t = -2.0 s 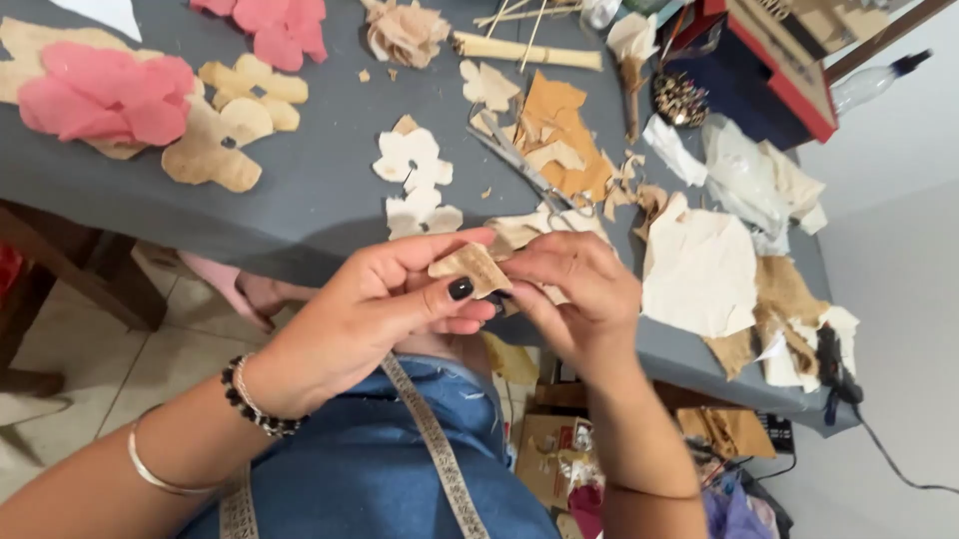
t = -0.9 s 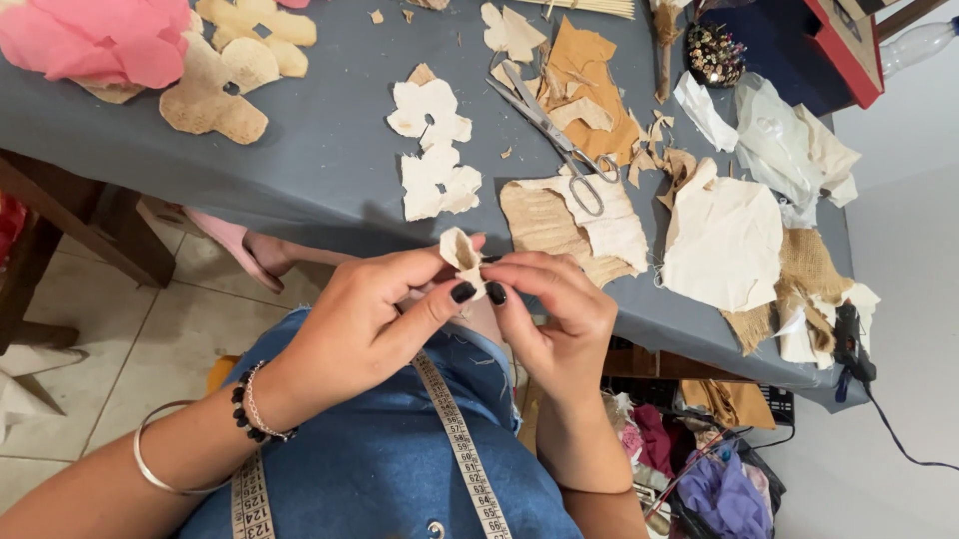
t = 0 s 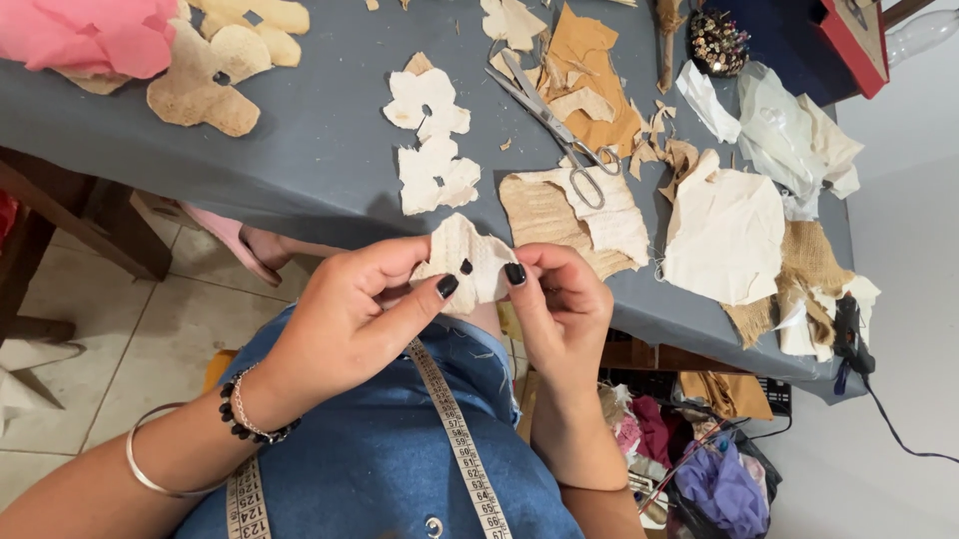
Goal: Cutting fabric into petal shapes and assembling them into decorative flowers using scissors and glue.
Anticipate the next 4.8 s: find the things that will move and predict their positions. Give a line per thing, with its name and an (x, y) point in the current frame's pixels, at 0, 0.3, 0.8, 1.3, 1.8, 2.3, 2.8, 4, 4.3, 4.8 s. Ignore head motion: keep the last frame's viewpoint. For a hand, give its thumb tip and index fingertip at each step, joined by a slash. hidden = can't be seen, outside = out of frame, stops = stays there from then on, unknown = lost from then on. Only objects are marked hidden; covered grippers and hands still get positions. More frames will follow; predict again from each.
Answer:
cream fabric flower cutout: (466, 265) (449, 305) (418, 314) (383, 163) (361, 141) stops
stack of large pink fabric petals: (87, 30) (87, 30) (87, 30) (87, 30) outside outside outside (244, 58) (215, 47) (215, 47)
pale yellow fabric flower cutout: (253, 18) (253, 18) (253, 18) (253, 18) (253, 18) (241, 11) outside (319, 48) stops
left hand: (444, 283)/(474, 256) (448, 301)/(464, 291) (393, 311)/(370, 329) (252, 155)/(216, 114) outside outside outside (286, 33)/outside outside outside
right hand: (516, 270)/(515, 258) (478, 297)/(490, 258) (420, 335)/(430, 246) (412, 126)/(375, 97) (358, 83)/(332, 42) outside/(236, 6) outside outside outside outside

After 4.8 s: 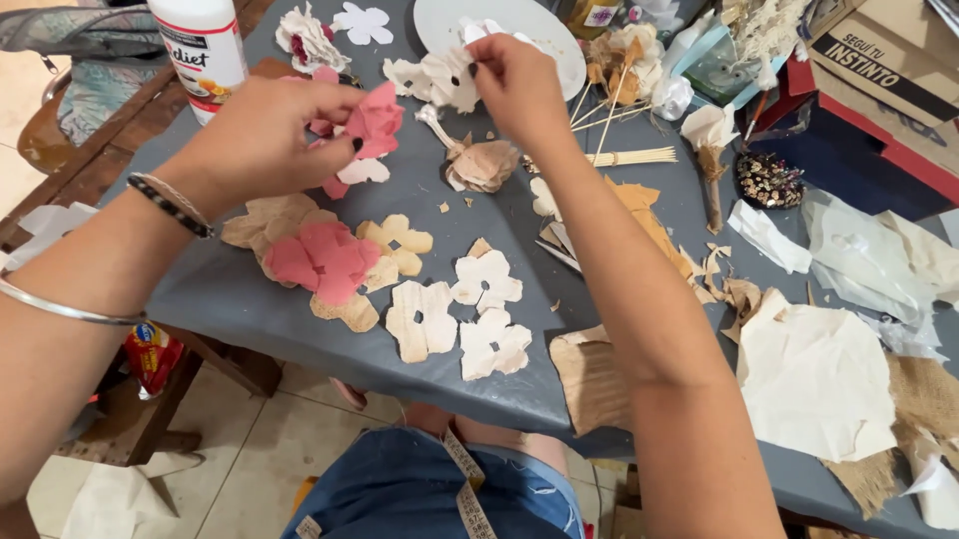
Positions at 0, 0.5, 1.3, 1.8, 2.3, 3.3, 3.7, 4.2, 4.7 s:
small white fabric flower cutout: (453, 79) (438, 154) (434, 173) (431, 185) (431, 185) (431, 185) hidden hidden hidden
small pink fabric flower cutout: (372, 123) (351, 101) (417, 173) (496, 268) (515, 385) (479, 447) (528, 472) (542, 486) (551, 500)
metal scissors: (560, 252) (560, 252) (560, 252) (560, 252) (560, 252) (664, 265) (687, 499) (689, 488) (672, 483)
left hand: (343, 143)/(364, 133) (319, 124)/(368, 102) (389, 167)/(408, 119) (430, 284)/(462, 263) (512, 374)/(519, 389) (493, 511)/(460, 520) (529, 462)/(531, 427) (559, 484)/(555, 468) (562, 492)/(571, 463)
right hand: (485, 70)/(467, 60) (465, 130)/(441, 121) (443, 170)/(431, 183) (537, 249)/(529, 257) (663, 280)/(645, 274) (721, 314)/(727, 288) (586, 491)/(587, 471) (582, 475)/(582, 468) (612, 528)/(585, 481)

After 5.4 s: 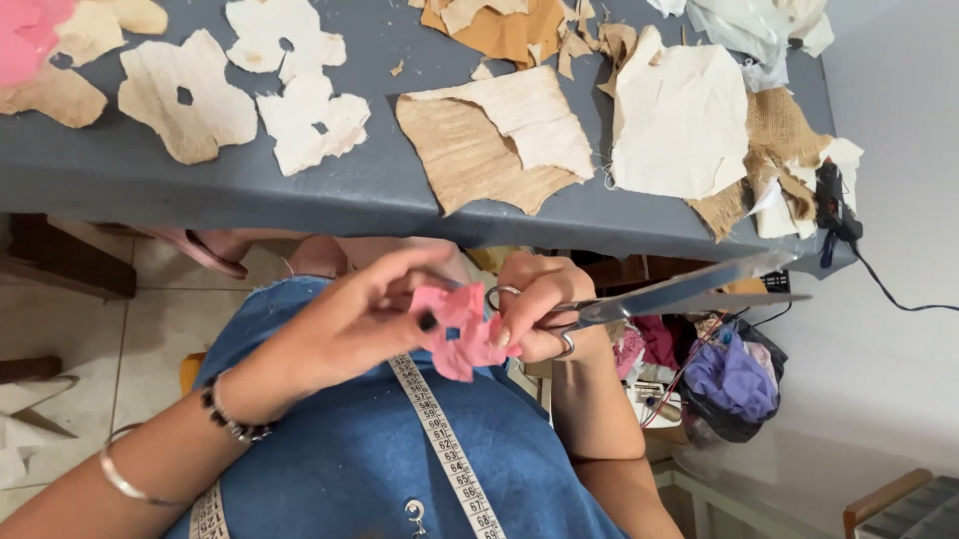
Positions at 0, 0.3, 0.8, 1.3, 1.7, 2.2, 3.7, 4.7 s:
small pink fabric flower cutout: (458, 329) (454, 309) (456, 252) (460, 264) (466, 258) (478, 251) (560, 145) (509, 250)
metal scissors: (617, 308) (603, 288) (488, 315) (496, 305) (505, 298) (510, 304) (557, 225) (646, 233)
left hand: (436, 330)/(453, 254) (472, 324)/(463, 309) (483, 261)/(488, 247) (483, 272)/(489, 269) (480, 276)/(487, 257) (495, 268)/(506, 250) (557, 157)/(554, 124) (501, 260)/(537, 224)
right hand: (512, 340)/(501, 339) (505, 308)/(503, 301) (490, 388)/(466, 358) (487, 376)/(482, 355) (492, 369)/(494, 355) (500, 381)/(493, 359) (545, 291)/(542, 311) (546, 241)/(540, 233)

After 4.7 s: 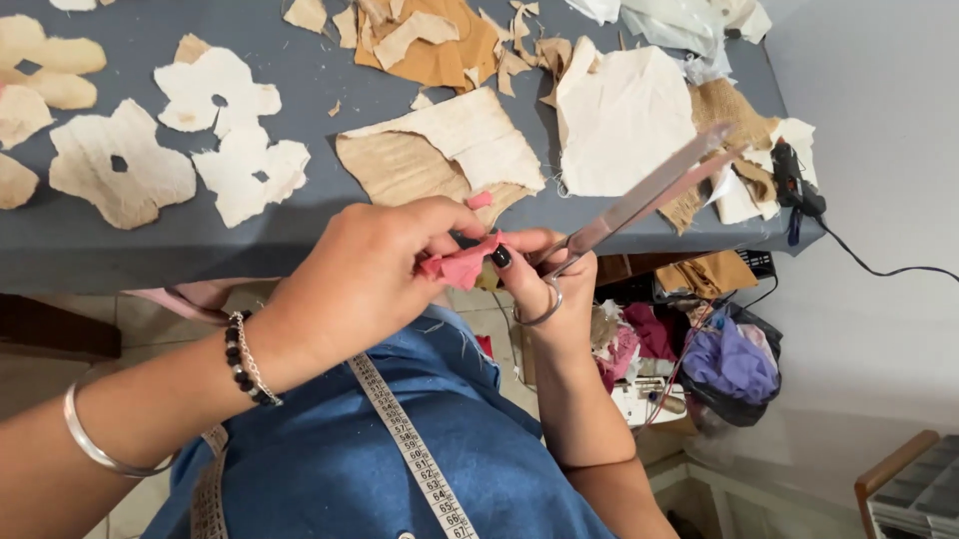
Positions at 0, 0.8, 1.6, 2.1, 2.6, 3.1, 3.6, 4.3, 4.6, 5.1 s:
small pink fabric flower cutout: (463, 264) (448, 275) (456, 266) (455, 272) (447, 277) (441, 281) (433, 261) (441, 266) (437, 268) (437, 303)
metal scissors: (596, 231) (586, 262) (488, 280) (485, 279) (488, 290) (484, 293) (489, 298) (483, 301) (482, 303) (544, 290)
left hand: (454, 275)/(484, 236) (447, 260)/(475, 251) (452, 255)/(467, 232) (455, 254)/(470, 251) (456, 253)/(464, 276) (454, 260)/(423, 302) (463, 268)/(456, 286) (470, 272)/(441, 298) (453, 280)/(425, 311) (454, 307)/(451, 303)
right hand: (500, 251)/(494, 243) (486, 260)/(491, 262) (462, 342)/(470, 337) (463, 343)/(477, 337) (470, 352)/(482, 344) (468, 363)/(482, 349) (471, 364)/(481, 358) (473, 373)/(479, 360) (469, 372)/(477, 362) (511, 342)/(485, 341)

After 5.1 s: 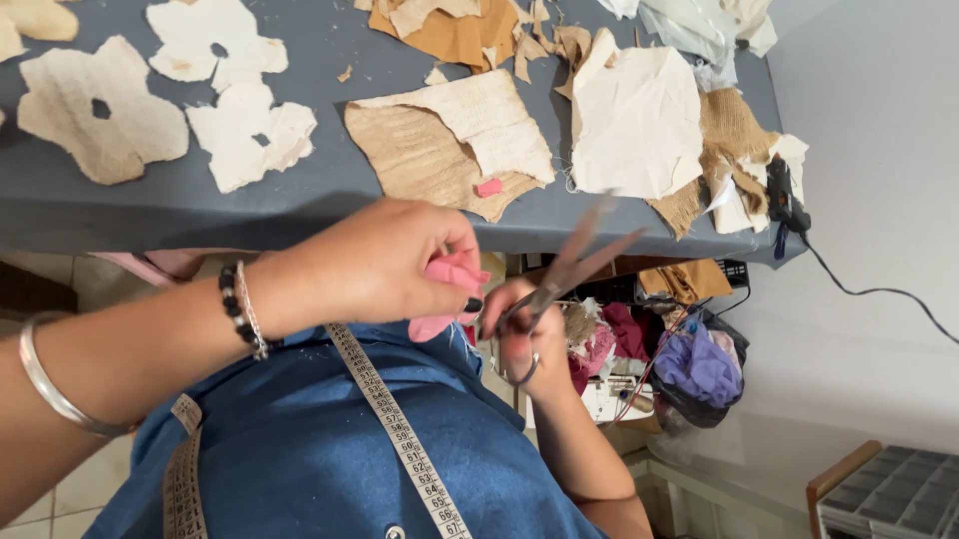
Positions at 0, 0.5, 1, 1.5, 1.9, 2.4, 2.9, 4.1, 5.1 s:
small pink fabric flower cutout: (447, 290) (445, 306) (433, 315) (442, 282) (443, 281) (446, 279) (443, 284) (421, 319) (426, 293)
metal scissors: (554, 284) (550, 276) (548, 284) (467, 305) (465, 301) (469, 300) (473, 303) (534, 285) (539, 295)
left hand: (463, 295)/(461, 292) (464, 287)/(473, 291) (447, 291)/(462, 290) (453, 266)/(458, 281) (453, 268)/(460, 274) (455, 264)/(459, 274) (456, 272)/(455, 281) (444, 310)/(453, 275) (420, 335)/(426, 283)
right hand: (521, 335)/(487, 332) (484, 296)/(479, 296) (469, 306)/(467, 304) (458, 374)/(433, 349) (459, 366)/(436, 355) (462, 362)/(449, 360) (461, 366)/(459, 361) (455, 314)/(460, 303) (458, 305)/(468, 299)

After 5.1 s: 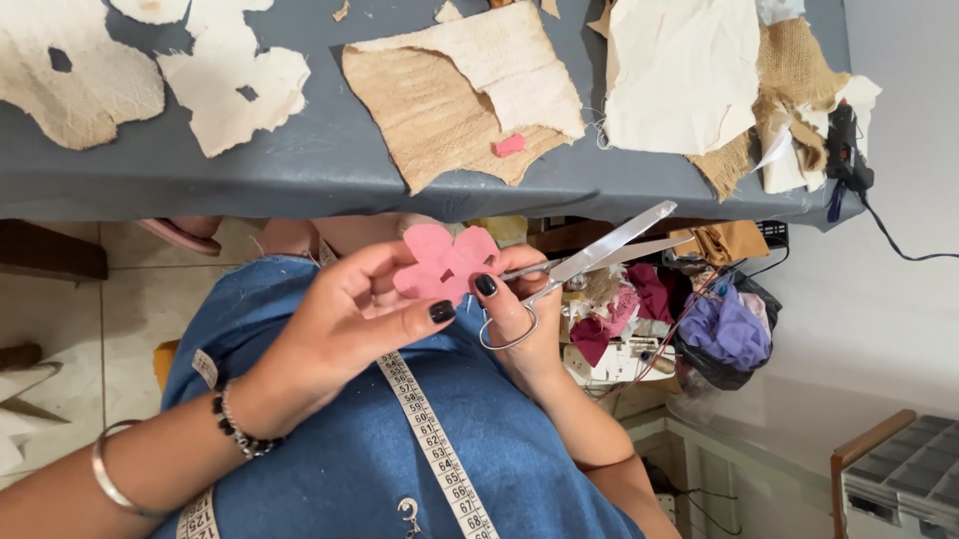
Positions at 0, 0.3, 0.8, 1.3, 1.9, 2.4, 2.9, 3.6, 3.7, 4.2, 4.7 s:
small pink fabric flower cutout: (447, 265) (422, 258) (392, 240) (397, 243) (398, 245) (396, 241) (399, 243) (410, 243) (410, 243) (422, 285) (420, 300)
metal scissors: (569, 268) (557, 275) (461, 283) (453, 279) (451, 280) (453, 276) (463, 279) (483, 293) (483, 293) (529, 230) (532, 239)
left hand: (441, 312)/(446, 254) (456, 278)/(444, 289) (436, 245)/(414, 301) (436, 254)/(436, 271) (425, 250)/(393, 289) (427, 245)/(411, 274) (428, 261)/(417, 267) (424, 280)/(347, 256) (422, 282)/(347, 259) (426, 294)/(454, 213) (383, 294)/(399, 269)
right hand: (481, 277)/(492, 270) (463, 287)/(472, 279) (443, 371)/(435, 328) (435, 357)/(438, 338) (440, 357)/(441, 344) (444, 356)/(449, 344) (452, 357)/(462, 348) (476, 370)/(487, 356) (478, 372)/(488, 360) (480, 289)/(463, 256) (437, 293)/(439, 255)

